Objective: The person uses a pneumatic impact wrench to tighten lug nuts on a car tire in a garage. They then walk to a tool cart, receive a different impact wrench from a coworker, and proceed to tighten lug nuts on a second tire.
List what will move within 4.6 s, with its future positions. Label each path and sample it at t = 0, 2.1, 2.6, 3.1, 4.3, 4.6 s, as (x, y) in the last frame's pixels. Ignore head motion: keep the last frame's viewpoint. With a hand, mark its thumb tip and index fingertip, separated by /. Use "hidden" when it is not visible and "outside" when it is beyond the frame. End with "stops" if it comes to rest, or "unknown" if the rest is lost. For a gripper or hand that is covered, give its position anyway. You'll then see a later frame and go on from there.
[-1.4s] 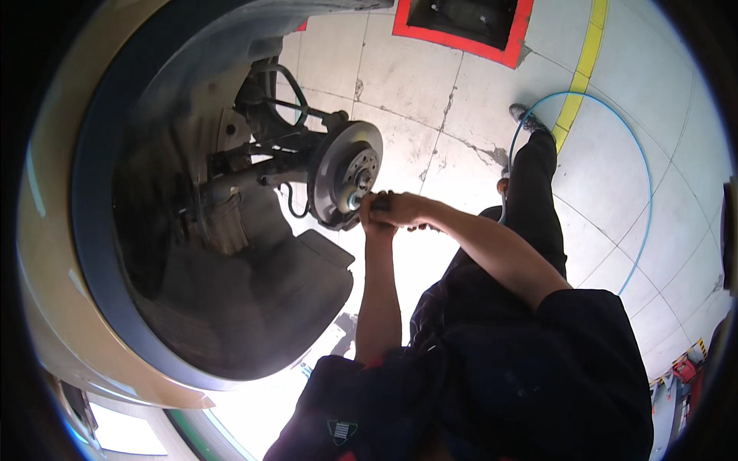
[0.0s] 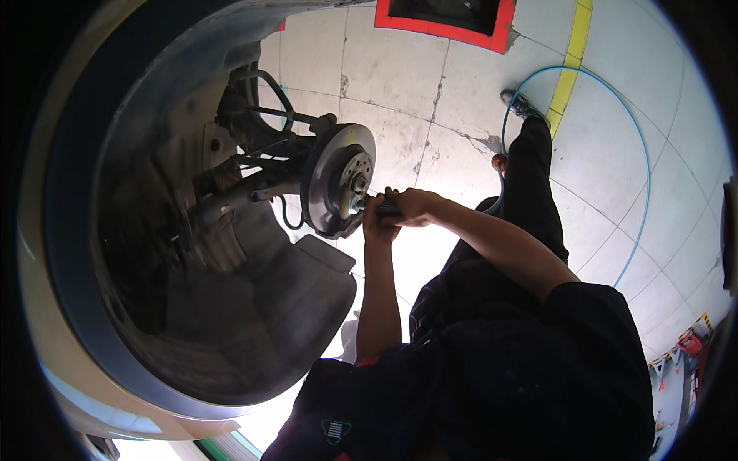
right hand: (385, 225)/(388, 193) (390, 223)/(392, 201) (390, 223)/(395, 207) (390, 222)/(395, 203) stops

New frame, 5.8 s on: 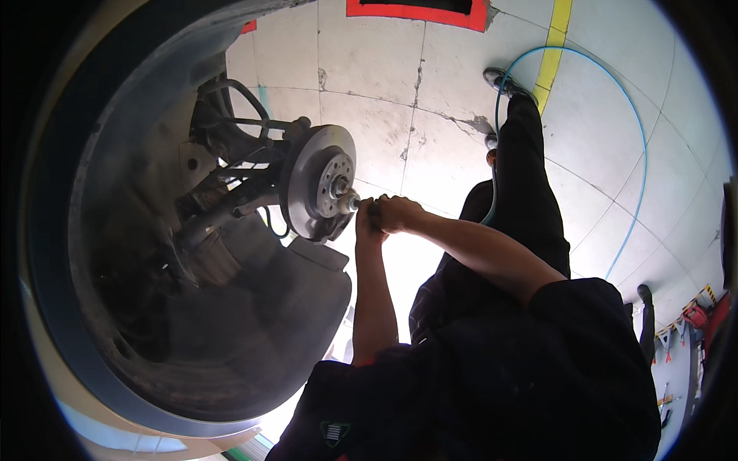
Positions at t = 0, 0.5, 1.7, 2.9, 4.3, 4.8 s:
pneumatic grinder with wire cup brush: (376, 211) (379, 210) (377, 219) (378, 186) (386, 196) (383, 196)
left hand: (369, 196)/(381, 195) (371, 199)/(382, 198) (368, 206)/(377, 208) (378, 174)/(383, 176) (380, 186)/(385, 187) (380, 185)/(386, 187)
right hand: (375, 217)/(386, 207) (376, 217)/(387, 208) (375, 227)/(385, 215) (380, 194)/(390, 189) (382, 203)/(390, 195) (381, 202)/(391, 195)

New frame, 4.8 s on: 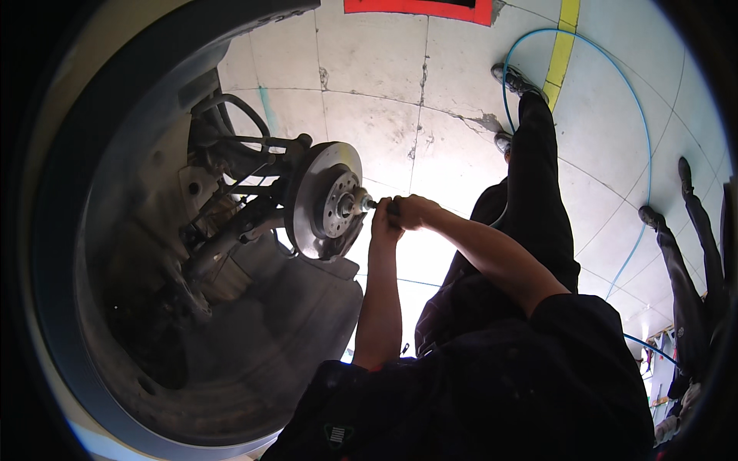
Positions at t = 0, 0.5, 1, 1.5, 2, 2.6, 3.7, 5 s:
pneumatic grinder with wire cup brush: (391, 209) (391, 211) (385, 233) (377, 224) (387, 199) (386, 208) (386, 217) (380, 218)
left hand: (387, 197)/(393, 198) (386, 201)/(392, 202) (377, 222)/(385, 220) (369, 213)/(375, 215) (383, 188)/(381, 194) (385, 196)/(381, 203) (385, 204)/(392, 204) (373, 205)/(374, 209)
right hand: (389, 217)/(399, 207) (390, 222)/(399, 212) (383, 243)/(392, 230) (376, 236)/(383, 215) (382, 212)/(393, 198) (383, 221)/(396, 202) (386, 227)/(398, 213) (379, 228)/(384, 207)

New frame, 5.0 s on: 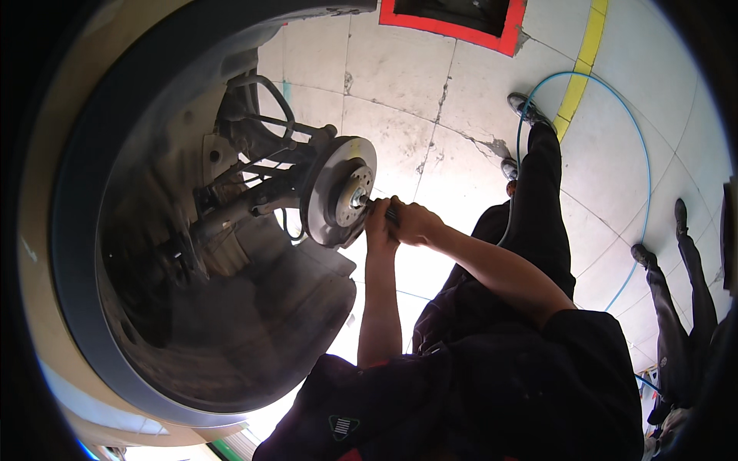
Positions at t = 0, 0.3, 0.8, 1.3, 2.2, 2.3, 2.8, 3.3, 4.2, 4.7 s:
pneumatic grinder with wire cup brush: (390, 213) (386, 226) (388, 217) (400, 221) (508, 304) (514, 314) (507, 346) (424, 357) (387, 370) (338, 354)
dark blue air hose: (647, 383) (647, 383) (647, 383) (647, 383) (647, 383) (647, 383) (647, 383) (647, 383) (647, 383) (356, 314)
left hand: (386, 200)/(386, 204) (380, 213)/(381, 216) (383, 207)/(382, 212) (390, 211)/(402, 211) (489, 300)/(501, 286) (496, 312)/(505, 298) (494, 336)/(501, 333) (416, 354)/(419, 348) (393, 377)/(393, 370) (409, 326)/(414, 324)
right hand: (388, 222)/(395, 205) (385, 233)/(391, 216) (386, 228)/(393, 210) (397, 233)/(407, 219) (504, 310)/(517, 306) (509, 316)/(523, 315) (491, 346)/(508, 350) (416, 363)/(432, 357) (381, 375)/(391, 365) (330, 355)/(341, 353)

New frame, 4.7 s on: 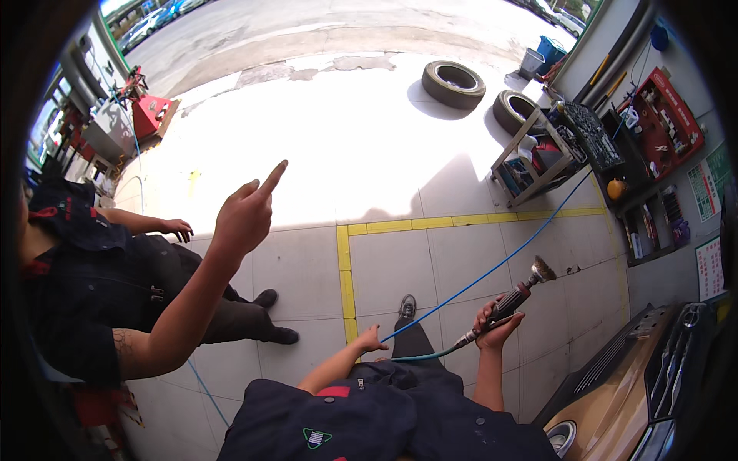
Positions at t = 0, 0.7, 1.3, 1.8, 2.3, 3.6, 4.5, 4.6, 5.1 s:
pneumatic grinder with wire cup brush: (507, 305) (549, 325) (539, 352) (551, 347) (565, 320) (568, 314) (563, 335) (568, 332) (583, 323)
dark blue air hose: (479, 280) (546, 261) (551, 189) (636, 240) (603, 224) (646, 229) (623, 267) (621, 238) (626, 182)
left hand: (390, 347)/(379, 325) (531, 281)/(525, 278) (565, 227)/(560, 217) (637, 232)/(640, 229) (601, 247)/(600, 244) (655, 230)/(652, 233) (627, 258)/(627, 259) (623, 236)/(622, 234) (642, 189)/(642, 183)
right hand: (528, 316)/(500, 302) (566, 333)/(547, 324) (542, 369)/(532, 351) (556, 360)/(549, 341) (569, 338)/(556, 320) (572, 319)/(558, 312) (567, 340)/(556, 327) (572, 336)/(560, 325) (589, 327)/(575, 319)

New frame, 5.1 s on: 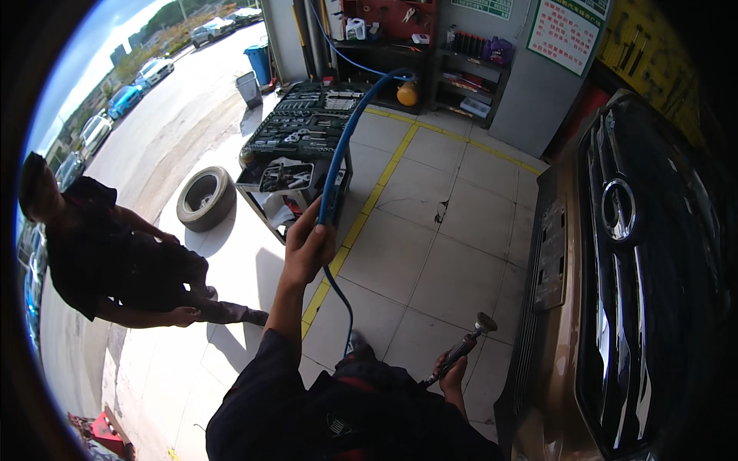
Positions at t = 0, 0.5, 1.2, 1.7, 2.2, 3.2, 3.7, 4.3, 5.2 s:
pneumatic grinder with wire cup brush: (458, 353) (386, 274) (331, 187) (292, 151) (266, 145) (264, 137) (244, 137) (235, 130) (171, 188)
dark blue air hose: (327, 198) (231, 258) (244, 172) (223, 167) (214, 159) (203, 150) (192, 155) (188, 151) (117, 140)
left hand: (323, 228)/(327, 197) (234, 278)/(230, 264) (249, 185)/(241, 173) (228, 174)/(221, 164) (219, 168)/(210, 153) (207, 154)/(203, 150) (195, 157)/(190, 154) (189, 151)/(188, 147) (120, 137)/(119, 143)
right hand: (466, 356)/(448, 352) (391, 278)/(380, 275) (334, 186)/(323, 199) (304, 142)/(289, 166) (278, 132)/(259, 157) (276, 120)/(260, 149) (254, 121)/(244, 149) (242, 116)/(233, 143) (172, 177)/(171, 194)

